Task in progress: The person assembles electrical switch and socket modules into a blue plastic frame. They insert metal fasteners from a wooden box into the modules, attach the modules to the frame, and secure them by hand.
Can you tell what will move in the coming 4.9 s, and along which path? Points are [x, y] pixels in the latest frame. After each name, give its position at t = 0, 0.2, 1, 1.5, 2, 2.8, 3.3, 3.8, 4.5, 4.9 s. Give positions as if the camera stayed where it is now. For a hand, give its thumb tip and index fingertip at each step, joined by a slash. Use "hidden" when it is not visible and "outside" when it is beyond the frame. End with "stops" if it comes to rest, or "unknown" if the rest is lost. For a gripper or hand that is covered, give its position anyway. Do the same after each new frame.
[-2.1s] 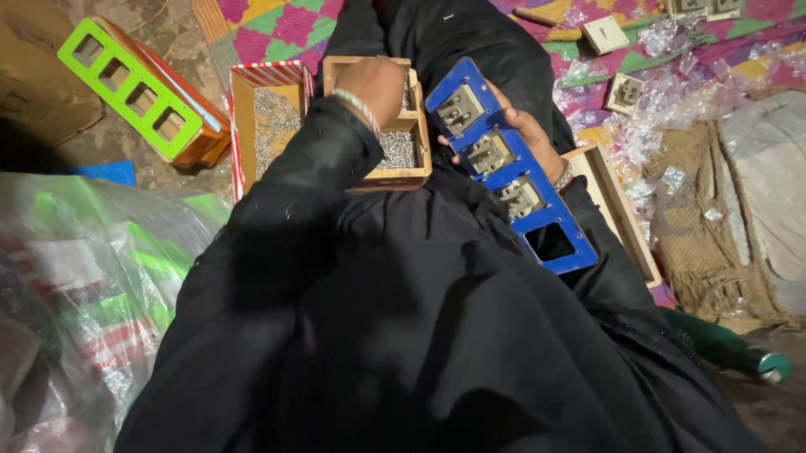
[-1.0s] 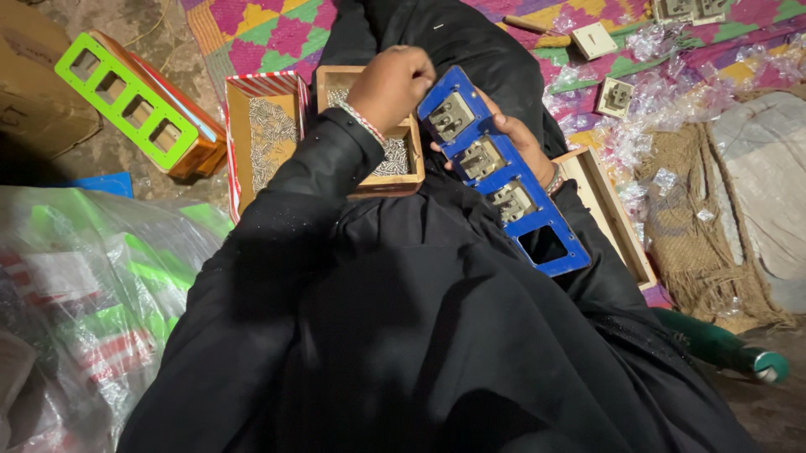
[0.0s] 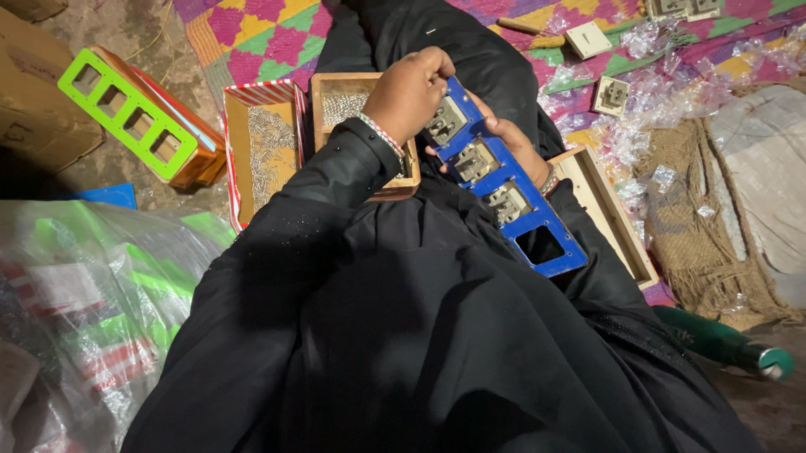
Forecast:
blue plastic switch frame: [494, 177] [493, 178] [494, 178] [495, 178] [495, 178] [496, 177] [495, 177] [490, 171] [429, 149] [401, 172]
left hand: [445, 81]/[446, 71] [441, 83]/[442, 72] [439, 90]/[437, 91] [427, 91]/[438, 83] [428, 96]/[450, 90] [431, 95]/[441, 86] [432, 102]/[443, 92] [375, 145]/[380, 142] [368, 187]/[361, 178] [339, 167]/[341, 154]
right hand: [488, 120]/[449, 88] [488, 119]/[449, 88] [486, 119]/[450, 89] [487, 122]/[452, 90] [489, 120]/[453, 89] [489, 121]/[454, 89] [488, 120]/[452, 87] [484, 116]/[451, 86] [410, 163]/[371, 99] [386, 206]/[338, 152]

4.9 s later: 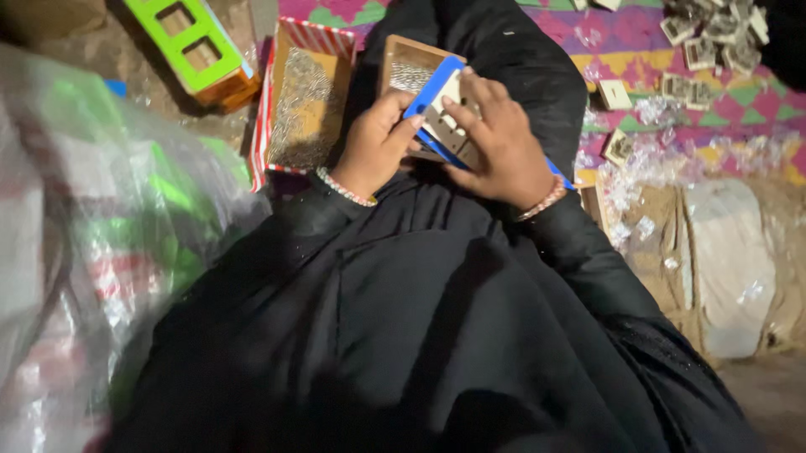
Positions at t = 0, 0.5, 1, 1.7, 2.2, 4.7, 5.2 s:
blue plastic switch frame: [485, 141] [524, 154] [655, 248] [608, 261] [609, 260] hidden hidden
two-compartment wooden fastener box: [416, 86] [416, 86] [437, 112] [440, 113] [440, 109] [388, 90] [385, 84]
left hand: [421, 116]/[424, 105] [430, 125]/[441, 110] [449, 169]/[452, 151] [457, 175]/[456, 159] [457, 175]/[456, 160] unknown
right hand: [453, 171]/[443, 99] [503, 195]/[555, 123] [617, 246]/[694, 220] [574, 266]/[624, 240] [573, 269]/[629, 245] [423, 92]/[437, 35] [414, 95]/[422, 43]

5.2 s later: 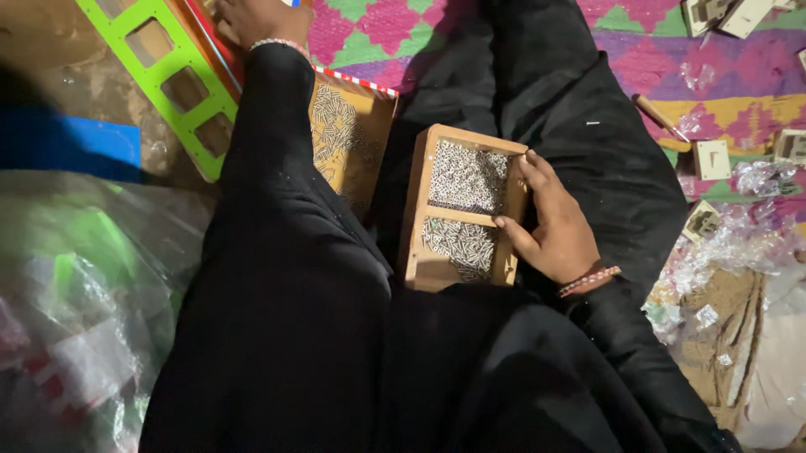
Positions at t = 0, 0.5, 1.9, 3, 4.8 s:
blue plastic switch frame: hidden [296, 7] [348, 3] outside [536, 57]
two-compartment wooden fastener box: [466, 211] [473, 215] [505, 201] stops
white switch module: [703, 221] [703, 221] [697, 200] [758, 175] [714, 205]
right hand: [499, 218]/[522, 157] [503, 222]/[523, 162] [678, 199]/[718, 186] [754, 191]/[775, 159] outside

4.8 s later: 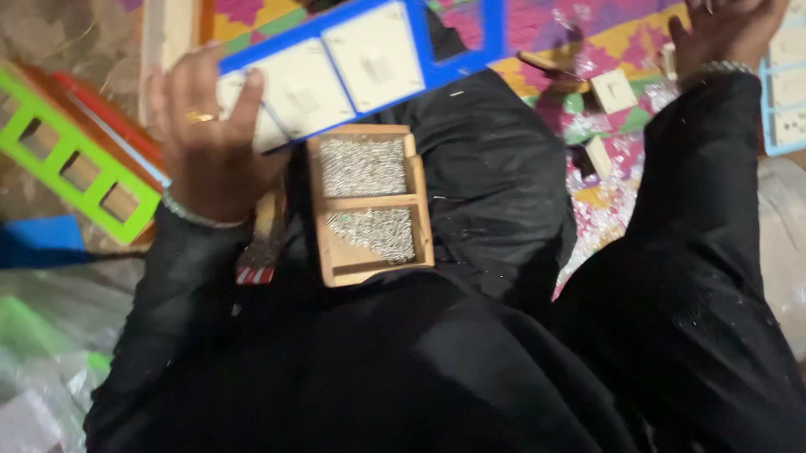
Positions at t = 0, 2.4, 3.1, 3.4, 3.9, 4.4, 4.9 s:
blue plastic switch frame: [343, 73] [398, 136] [398, 131] [396, 134] [397, 131] [420, 147] [442, 230]
white socket module: hidden hidden hidden hidden [643, 63] [613, 151] [616, 219]
left hand: [291, 140]/[252, 80] [354, 204]/[353, 116] [360, 204]/[351, 114] [359, 206]/[353, 112] [358, 182]/[351, 112] [354, 178]/[363, 134] [359, 247]/[393, 230]
right hand: outside outside outside [705, 1]/outside [647, 69]/[644, 59] [629, 151]/[629, 142] [634, 217]/[638, 190]

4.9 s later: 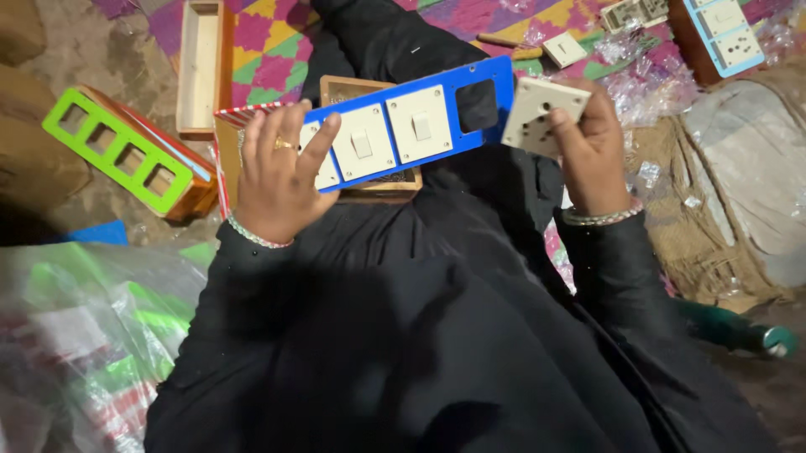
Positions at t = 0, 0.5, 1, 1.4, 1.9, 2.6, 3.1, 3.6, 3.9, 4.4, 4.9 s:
blue plastic switch frame: [388, 135] [392, 147] [389, 149] [393, 146] [396, 151] [385, 152] [385, 154] [389, 160] [388, 162] [395, 148] [429, 110]
white socket module: [544, 117] [486, 128] [489, 125] [490, 125] [490, 131] [474, 133] [473, 133] [481, 142] [479, 148] [484, 151] [492, 160]
left hand: [336, 168]/[333, 112] [339, 187]/[341, 129] [339, 189]/[337, 129] [340, 186]/[336, 127] [343, 194]/[337, 132] [331, 193]/[329, 128] [332, 194]/[329, 129] [334, 196]/[332, 135] [334, 195]/[331, 135] [329, 172]/[338, 109] [341, 126]/[330, 93]
right hand: [555, 108]/[554, 88] [495, 120]/[497, 100] [500, 115]/[500, 100] [512, 119]/[509, 98] [503, 118]/[515, 83] [490, 138]/[500, 96] [486, 144]/[502, 96] [475, 186]/[481, 99] [471, 190]/[475, 108] [479, 186]/[475, 113] [472, 181]/[503, 135]

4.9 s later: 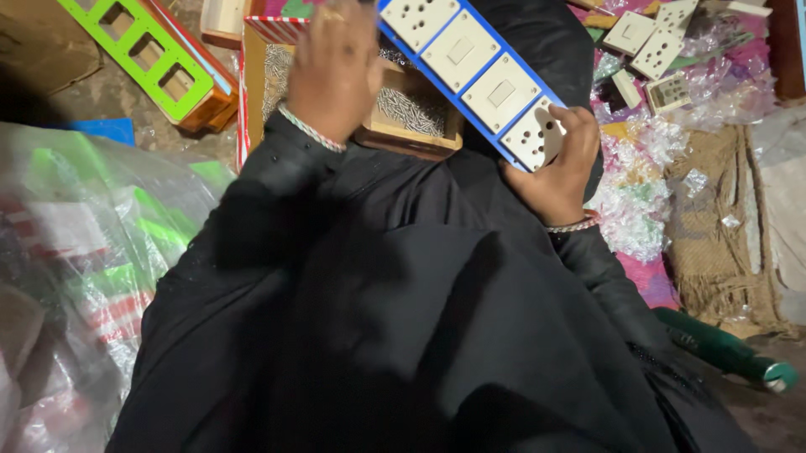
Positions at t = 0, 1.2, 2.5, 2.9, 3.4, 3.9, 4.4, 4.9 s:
left hand: [383, 72]/[379, 31] [302, 99]/[298, 101] [379, 81]/[380, 68] [500, 136]/[496, 130] [498, 151]/[505, 138] [488, 159]/[508, 135] [487, 156]/[505, 129] [489, 148]/[504, 130]
right hand: [508, 155]/[555, 110] [505, 151]/[554, 120] [501, 169]/[558, 112] [497, 174]/[554, 120] [495, 173]/[550, 122] [495, 173]/[536, 132] stops

